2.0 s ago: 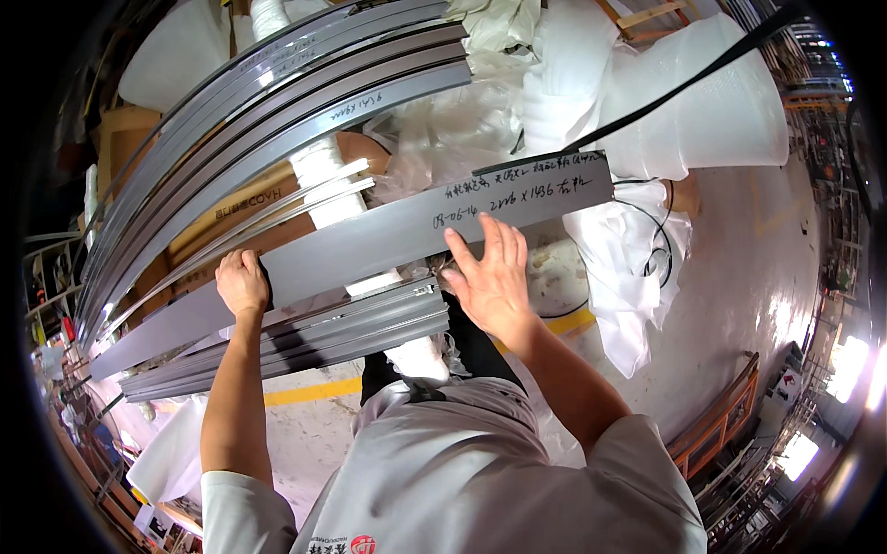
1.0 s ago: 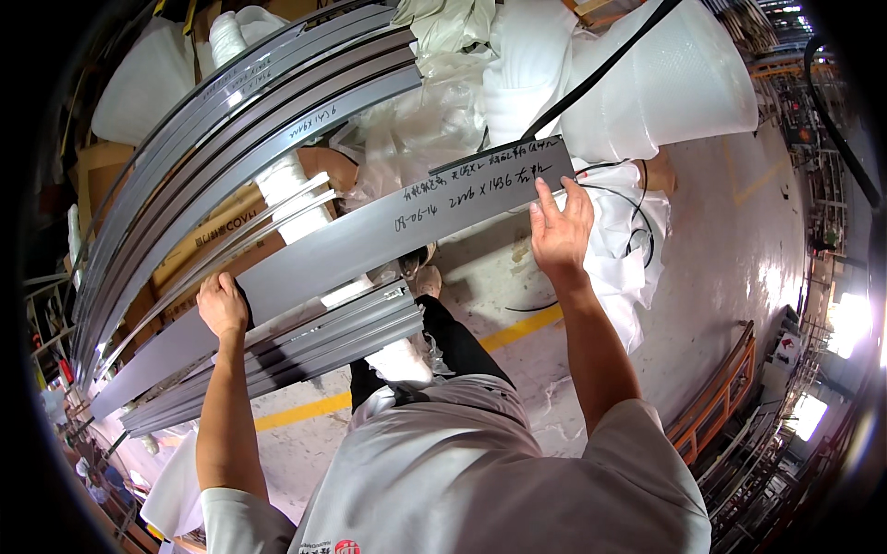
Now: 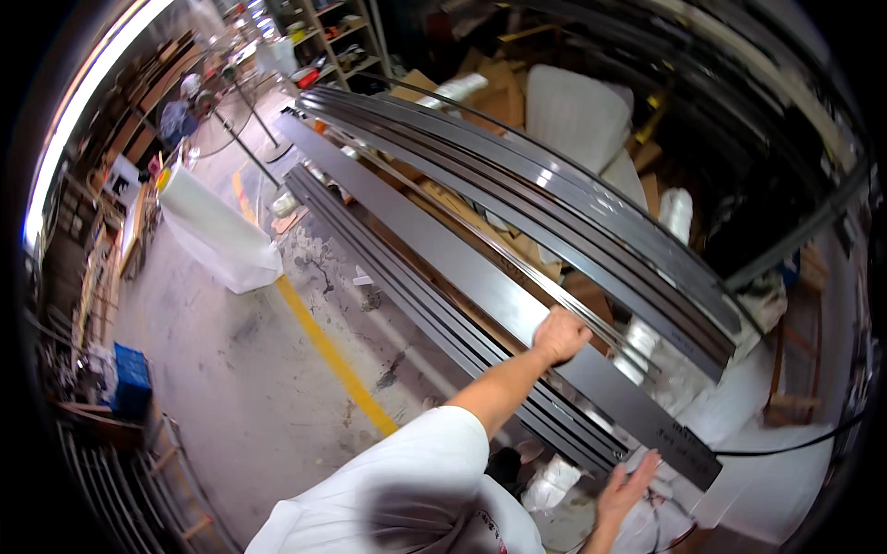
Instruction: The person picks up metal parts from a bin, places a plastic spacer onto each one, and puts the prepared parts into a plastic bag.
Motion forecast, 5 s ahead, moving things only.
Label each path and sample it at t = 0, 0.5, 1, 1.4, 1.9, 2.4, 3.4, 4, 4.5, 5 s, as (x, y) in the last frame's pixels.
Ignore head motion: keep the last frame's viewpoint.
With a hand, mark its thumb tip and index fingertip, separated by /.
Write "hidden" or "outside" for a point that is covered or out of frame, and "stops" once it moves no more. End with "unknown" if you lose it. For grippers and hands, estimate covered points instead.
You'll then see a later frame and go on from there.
wide gray metal panel with handwriting: (492, 288) (376, 197) stops
narrow gray aluminum profile with mitered end: hidden hidden hidden (462, 142) (483, 149) (472, 127) (340, 283) (322, 257) (295, 227) (301, 219)
left hand: (586, 330)/(578, 332) (415, 402)/(417, 401) (279, 438)/(281, 441) (301, 354)/(308, 360) (247, 333)/(251, 338) (265, 144)/(268, 133) (277, 223)/(283, 215) (267, 208)/(272, 209) (250, 240)/(254, 242) (239, 248)/(240, 252)
right hand: (622, 469)/(649, 454) (490, 408)/(514, 384) (384, 282)/(392, 260) (449, 147)/(459, 148) (474, 140)/(485, 141) (429, 118)/(432, 118) (326, 281)/(331, 277) (329, 280)/(343, 263) (279, 213)/(284, 200) (244, 193)/(252, 186)

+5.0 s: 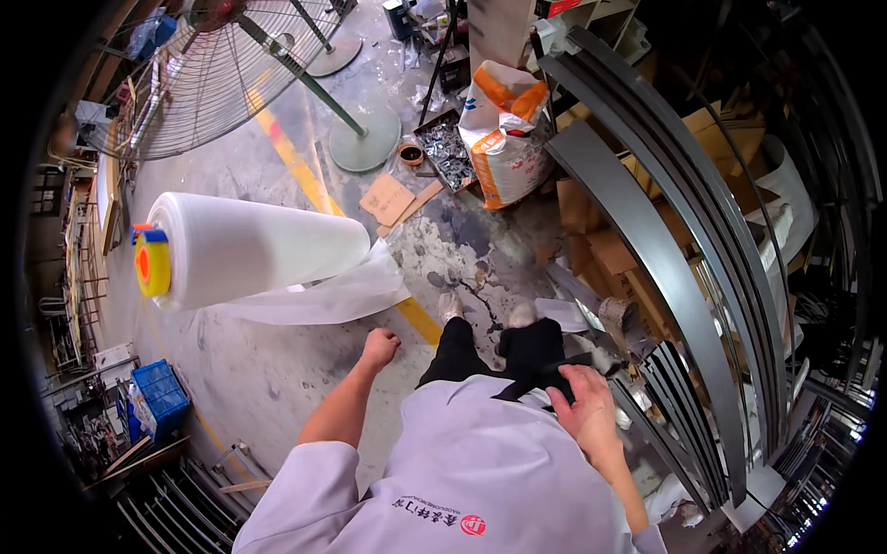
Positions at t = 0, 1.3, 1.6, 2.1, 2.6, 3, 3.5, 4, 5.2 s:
slotted L-shaped metal brackets: hidden hidden hidden (463, 163) (443, 176) (407, 214) (500, 284) (579, 368) (579, 364)
left hand: (399, 342)/(398, 342) (448, 261)/(449, 262) (468, 229)/(469, 224) (460, 225)/(462, 225) (417, 213)/(423, 215) (405, 212)/(398, 217) (495, 284)/(489, 287) (573, 373)/(565, 375) (578, 373)/(566, 377)
right hand: (552, 391)/(563, 369) (457, 172)/(461, 168) (461, 163)/(465, 156) (462, 164)/(462, 166) (447, 173)/(444, 175) (407, 219)/(412, 215) (512, 345)/(518, 345) (621, 415)/(624, 434) (615, 405)/(624, 427)

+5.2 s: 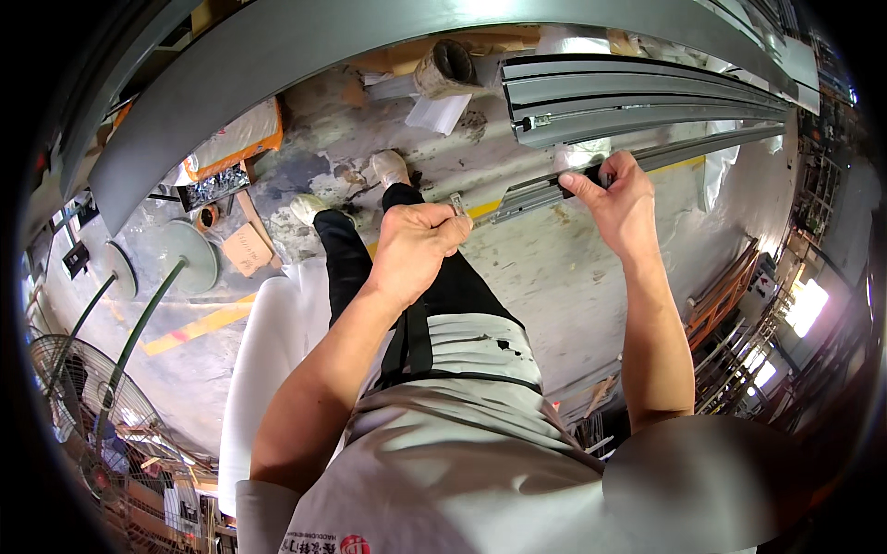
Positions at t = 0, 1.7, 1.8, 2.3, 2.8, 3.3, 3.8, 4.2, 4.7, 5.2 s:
narrow gray aluminum profile with mitered end: (658, 157) (694, 163) (694, 163) (671, 160) (665, 159) (666, 160) (679, 162) (702, 171) stops
slotted L-shaped metal brackets: (459, 209) (496, 272) (495, 271) (458, 223) (463, 222) (455, 220) (468, 202) (422, 226) (284, 286) (137, 382)
left hand: (470, 221)/(465, 239) (495, 282)/(496, 292) (492, 286)/(495, 294) (440, 221)/(443, 229) (456, 213)/(452, 227) (466, 230)/(464, 222) (460, 209)/(467, 215) (405, 212)/(411, 223) (253, 261)/(276, 271) (114, 353)/(136, 344)
right hand: (565, 179)/(608, 185) (463, 342)/(511, 209) (458, 357)/(509, 201) (571, 193)/(631, 165) (564, 194)/(625, 167) (561, 194)/(625, 166) (559, 191)/(624, 164) (559, 191)/(619, 162) (371, 322)/(363, 258) (166, 414)/(146, 415)

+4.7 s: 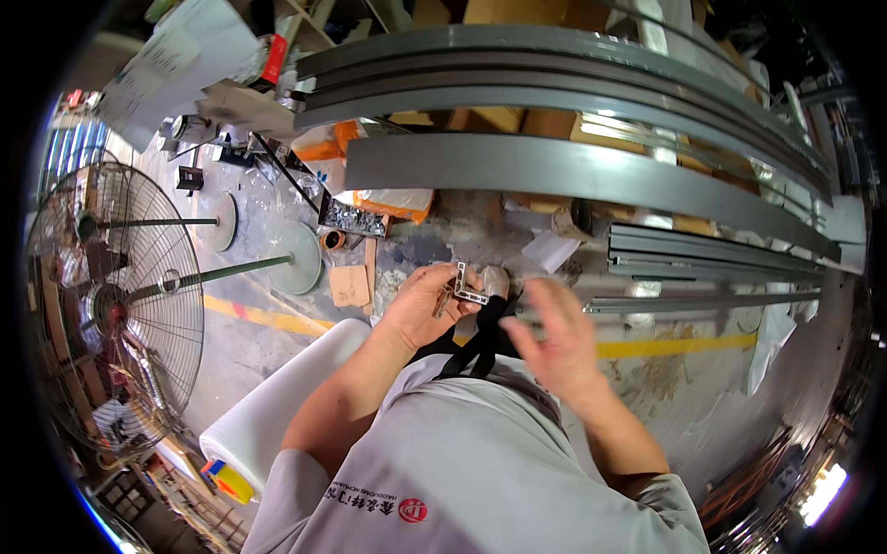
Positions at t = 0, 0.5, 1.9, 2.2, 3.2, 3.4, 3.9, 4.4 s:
slotted L-shaped metal brackets: (464, 288) (313, 272) (247, 240) hidden hidden hidden hidden hidden
left hand: (453, 265)/(466, 277) (295, 246)/(343, 251) (235, 223)/(244, 236) (263, 308)/(273, 315) (295, 308)/(311, 312) (292, 296)/(306, 303) stops
right hand: (511, 325)/(531, 285) (322, 305)/(311, 291) (276, 65)/(285, 62) (307, 13)/(312, 20) outside outside outside outside

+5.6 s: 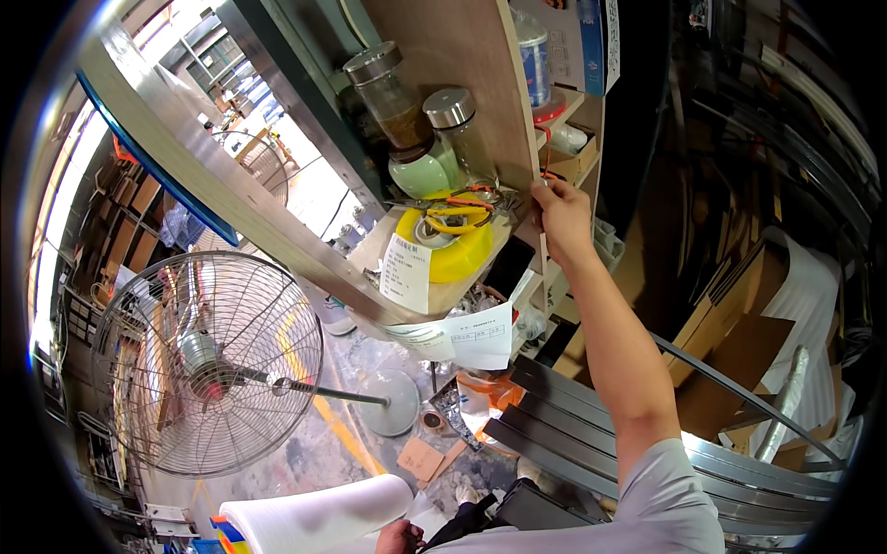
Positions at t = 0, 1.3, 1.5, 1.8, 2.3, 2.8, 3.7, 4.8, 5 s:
small flat metal corner piece: hidden (489, 512) outside outside outside outside hidden outside outside
left hand: (405, 522)/(412, 528) (479, 508)/(485, 513) (488, 553)/(486, 553) outside outside outside outside outside outside
right hand: (528, 181)/(531, 198) (490, 520)/(492, 522) outside outside outside outside outside outside outside

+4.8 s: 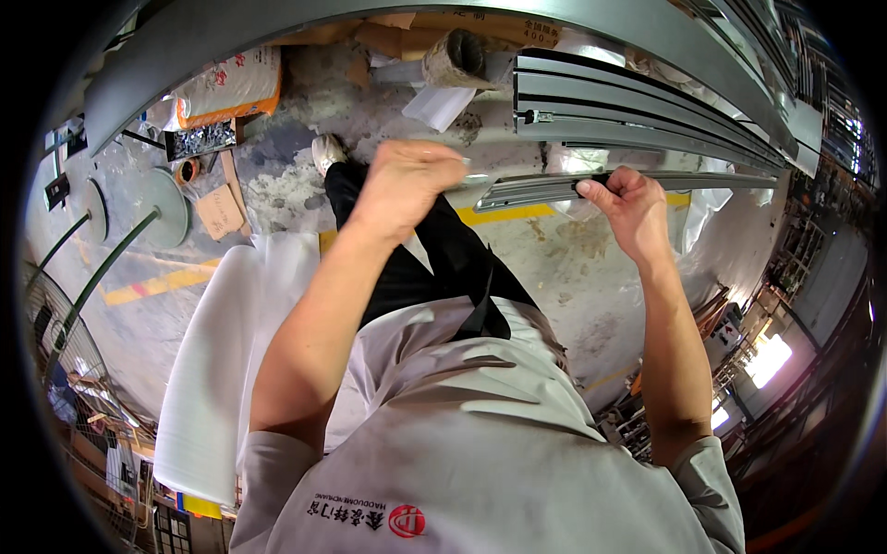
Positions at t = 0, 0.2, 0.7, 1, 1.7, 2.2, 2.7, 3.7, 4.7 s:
narrow gray aluminum profile with mitered end: (651, 181) (663, 186) (683, 192) (683, 192) (683, 192) (683, 192) (653, 184) (637, 182) (652, 184)
small flat metal corner piece: (473, 179) (425, 167) (511, 260) (510, 259) (508, 256) (506, 254) (464, 174) (486, 183) hidden
left hand: (458, 169)/(460, 168) (421, 170)/(425, 168) (498, 253)/(503, 252) (523, 297)/(524, 288) (517, 305)/(516, 300) (496, 270)/(491, 272) (462, 183)/(461, 183) (480, 181)/(477, 185) (486, 178)/(484, 179)
right hand: (581, 187)/(614, 203) (581, 190)/(597, 211) (529, 219)/(513, 201) (516, 221)/(506, 207) (505, 280)/(487, 279) (526, 255)/(517, 273) (585, 188)/(596, 195) (582, 185)/(608, 203) (576, 188)/(605, 203)

